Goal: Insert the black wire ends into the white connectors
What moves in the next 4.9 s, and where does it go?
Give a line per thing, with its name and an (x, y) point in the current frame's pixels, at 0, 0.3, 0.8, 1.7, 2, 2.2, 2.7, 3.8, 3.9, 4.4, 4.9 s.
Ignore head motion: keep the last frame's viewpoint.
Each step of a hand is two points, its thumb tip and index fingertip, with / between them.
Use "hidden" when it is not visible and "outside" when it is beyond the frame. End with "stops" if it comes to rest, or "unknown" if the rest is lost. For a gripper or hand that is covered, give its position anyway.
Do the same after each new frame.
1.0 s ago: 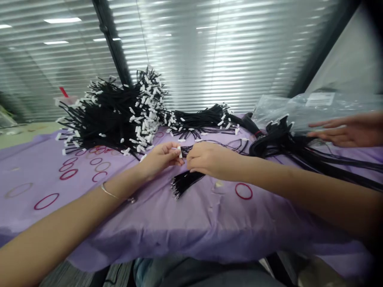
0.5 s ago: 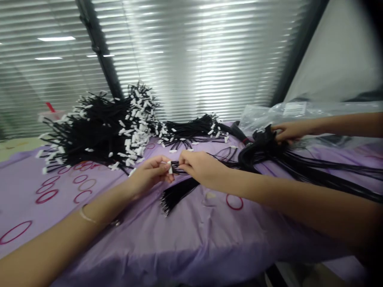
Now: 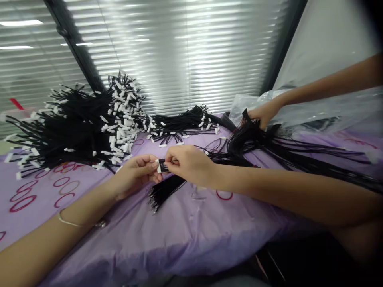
left hand: (162, 164)/(161, 167) (161, 165)/(164, 167) (161, 163)/(163, 165) (163, 165)/(165, 166) (164, 166)/(165, 168) (164, 166)/(163, 168) (163, 170)/(163, 169) (161, 160)/(163, 160) (161, 160)/(163, 160) stops
right hand: (170, 162)/(171, 164) (169, 163)/(170, 164) (166, 161)/(168, 162) (170, 166)/(170, 169) (172, 165)/(173, 169) (168, 167)/(175, 171) (165, 169)/(171, 170) (170, 166)/(171, 167) (172, 162)/(173, 162) (175, 157)/(176, 157) (172, 160)/(173, 160)

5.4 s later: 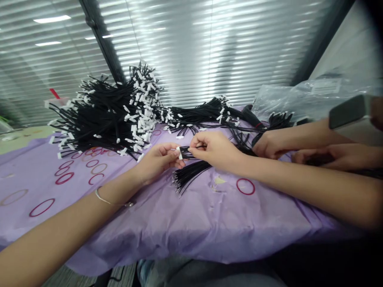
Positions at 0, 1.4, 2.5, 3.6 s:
right hand: (192, 150)/(193, 153) (191, 151)/(193, 153) (187, 156)/(185, 162) (197, 153)/(196, 154)

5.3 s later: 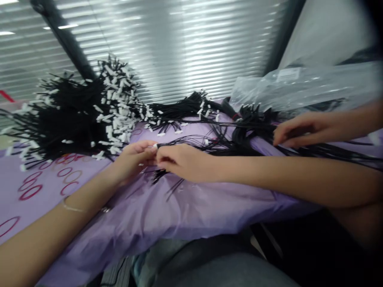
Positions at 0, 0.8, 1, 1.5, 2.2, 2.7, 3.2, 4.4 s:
right hand: (168, 155)/(168, 158) (169, 148)/(171, 151) (167, 150)/(170, 152) (165, 151)/(165, 150) (164, 150)/(162, 153) (158, 146)/(163, 148) (159, 150)/(161, 149) (168, 148)/(171, 150)

